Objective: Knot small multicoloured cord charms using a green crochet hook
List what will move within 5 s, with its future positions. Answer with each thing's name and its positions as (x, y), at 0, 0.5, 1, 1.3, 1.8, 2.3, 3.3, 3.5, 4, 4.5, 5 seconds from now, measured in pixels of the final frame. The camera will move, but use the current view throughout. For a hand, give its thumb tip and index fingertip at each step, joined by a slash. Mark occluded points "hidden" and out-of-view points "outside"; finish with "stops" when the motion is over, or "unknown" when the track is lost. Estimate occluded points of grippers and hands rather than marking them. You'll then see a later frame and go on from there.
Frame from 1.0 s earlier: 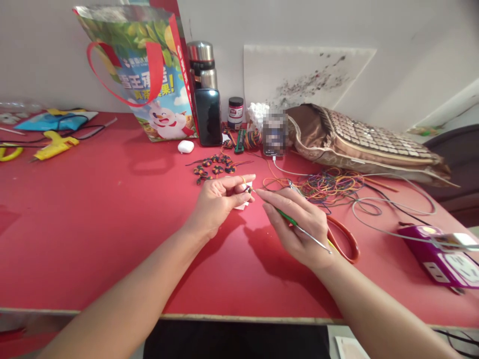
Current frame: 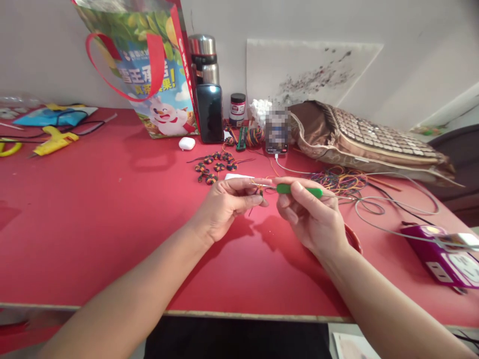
green crochet hook: (299, 190) (297, 188) (297, 190) (296, 192) (294, 192) (289, 203) (289, 205) (287, 205) (288, 203) (287, 209) (292, 219)
left hand: (270, 200)/(272, 183) (268, 192)/(271, 179) (266, 182)/(265, 181) (264, 187)/(258, 173) (265, 183)/(258, 176) (269, 185)/(257, 170) (268, 188)/(259, 175) (269, 187)/(258, 174) (270, 189)/(259, 175) (270, 188)/(259, 174) (271, 189)/(261, 171)
right hand: (289, 183)/(276, 183) (288, 180)/(276, 178) (285, 183)/(274, 179) (284, 185)/(272, 180) (282, 187)/(272, 181) (273, 197)/(263, 183) (273, 199)/(260, 184) (270, 199)/(257, 186) (273, 197)/(258, 188) (271, 201)/(255, 186) (268, 204)/(255, 184)

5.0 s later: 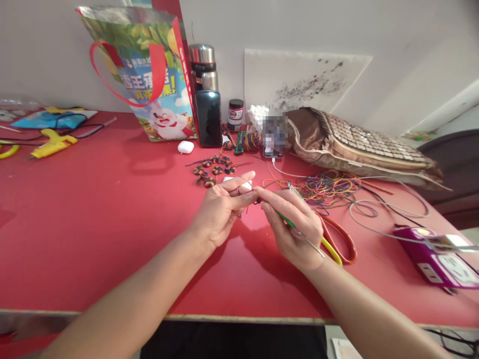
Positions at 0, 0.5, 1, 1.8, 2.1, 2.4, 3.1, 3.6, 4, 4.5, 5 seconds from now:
green crochet hook: (288, 221) (281, 202) (282, 201) (290, 201) (297, 201) (299, 198) (291, 199) (288, 194) (292, 193) (298, 196) (293, 201)
small multicoloured cord charm: (256, 197) (250, 195) (249, 195) (240, 197) (239, 201) (239, 207) (252, 209) (253, 202) (254, 209) (250, 206) (258, 205)
left hand: (268, 193)/(258, 175) (256, 189)/(249, 169) (255, 188)/(249, 168) (250, 189)/(249, 169) (248, 197)/(255, 178) (249, 204)/(261, 185) (263, 203)/(267, 183) (262, 198)/(264, 179) (266, 207)/(270, 190) (263, 212)/(265, 204) (271, 208)/(265, 189)
right hand: (265, 208)/(253, 188) (268, 200)/(261, 184) (270, 199)/(262, 185) (276, 197)/(265, 188) (284, 194)/(274, 191) (290, 190)/(278, 193) (284, 190)/(271, 193) (284, 184)/(272, 182) (285, 183)/(273, 191) (283, 188)/(278, 195) (279, 195)/(270, 195)

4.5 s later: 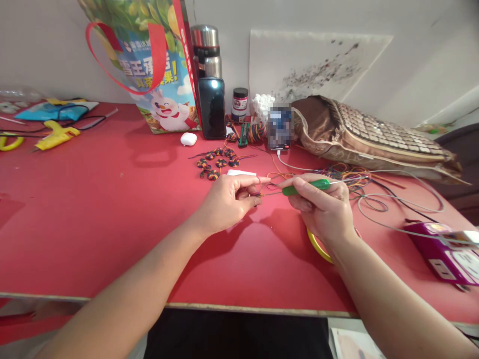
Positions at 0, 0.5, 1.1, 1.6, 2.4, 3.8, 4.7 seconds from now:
green crochet hook: (306, 187) (301, 193) (296, 210) (296, 200) (311, 189) (304, 188) (303, 196)
small multicoloured cord charm: (254, 197) (263, 196) (264, 189) (259, 190) (260, 199) (269, 199) (262, 194)
left hand: (268, 204)/(271, 196) (277, 200)/(270, 180) (276, 185)/(266, 170) (276, 191)/(268, 175) (269, 205)/(280, 195) (274, 183)/(285, 187) (265, 197)/(279, 185)
right hand: (290, 179)/(285, 186) (286, 186)/(276, 186) (271, 199)/(261, 181) (280, 193)/(265, 186) (293, 182)/(289, 190) (290, 180)/(284, 188) (287, 192)/(276, 188)

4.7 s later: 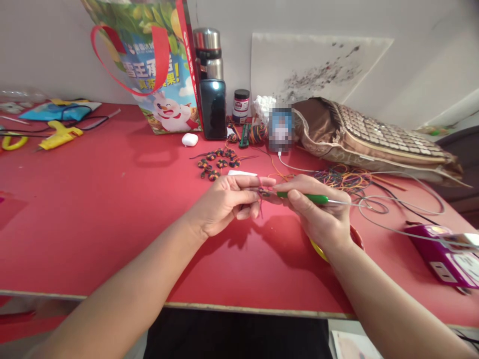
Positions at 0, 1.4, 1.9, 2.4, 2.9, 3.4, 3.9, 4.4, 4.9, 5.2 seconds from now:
green crochet hook: (303, 197) (300, 203) (296, 207) (299, 205) (302, 202) (303, 199) (297, 200) (289, 205) (298, 196) (298, 195)
small multicoloured cord charm: (262, 194) (260, 188) (258, 190) (261, 187) (260, 188) (261, 184) (261, 187) (264, 188) (256, 186) (254, 185)
left hand: (265, 198)/(279, 186) (272, 187)/(276, 168) (272, 171)/(276, 174) (272, 173)/(267, 153) (270, 174)/(271, 153) (268, 174)/(271, 154) (269, 178)/(267, 157) (274, 181)/(276, 164) (263, 176)/(269, 161) (263, 175)/(268, 163)
right hand: (287, 193)/(276, 189) (279, 196)/(270, 186) (274, 200)/(264, 192) (279, 198)/(269, 186) (281, 196)/(275, 182) (287, 189)/(280, 178) (279, 193)/(272, 182) (269, 200)/(262, 185) (280, 189)/(270, 180) (281, 189)/(270, 179)

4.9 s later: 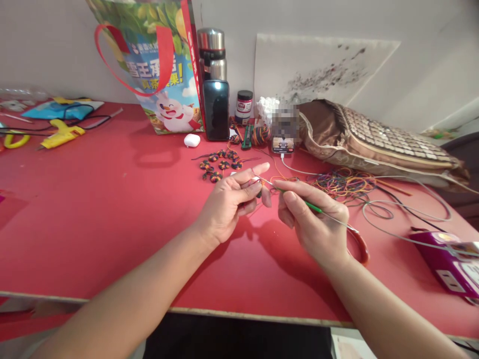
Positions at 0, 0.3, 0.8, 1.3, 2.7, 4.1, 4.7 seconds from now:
green crochet hook: (304, 201) (305, 201) (306, 201) (315, 205) (311, 194) (315, 200) (311, 219)
small multicoloured cord charm: (260, 189) (258, 188) (255, 184) (250, 184) (257, 193) (271, 196) (274, 201)
left hand: (268, 180)/(274, 165) (268, 179)/(273, 166) (265, 178)/(271, 165) (258, 182)/(271, 174) (274, 196)/(289, 193) (278, 184)/(282, 198) (290, 200)/(280, 198)
right hand: (285, 194)/(276, 184) (286, 194)/(275, 184) (287, 194)/(277, 183) (290, 196)/(281, 189) (298, 185)/(286, 186) (290, 194)/(285, 189) (283, 205)/(272, 187)

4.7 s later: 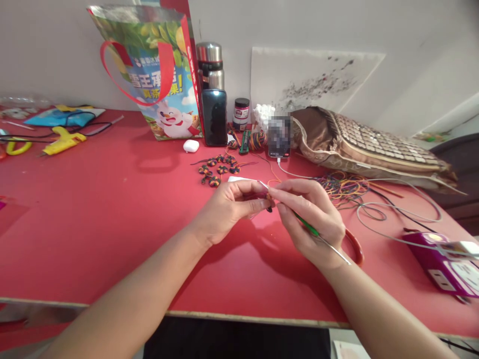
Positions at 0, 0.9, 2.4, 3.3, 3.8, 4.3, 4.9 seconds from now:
left hand: (284, 203)/(275, 201) (273, 202)/(276, 199) (279, 192)/(272, 201) (281, 203)/(270, 214) (277, 195)/(264, 203) (278, 196)/(260, 201) (283, 203)/(267, 205)
right hand: (278, 208)/(266, 191) (280, 202)/(267, 194) (273, 201)/(273, 199) (272, 206)/(267, 206) (274, 201)/(271, 201) stops

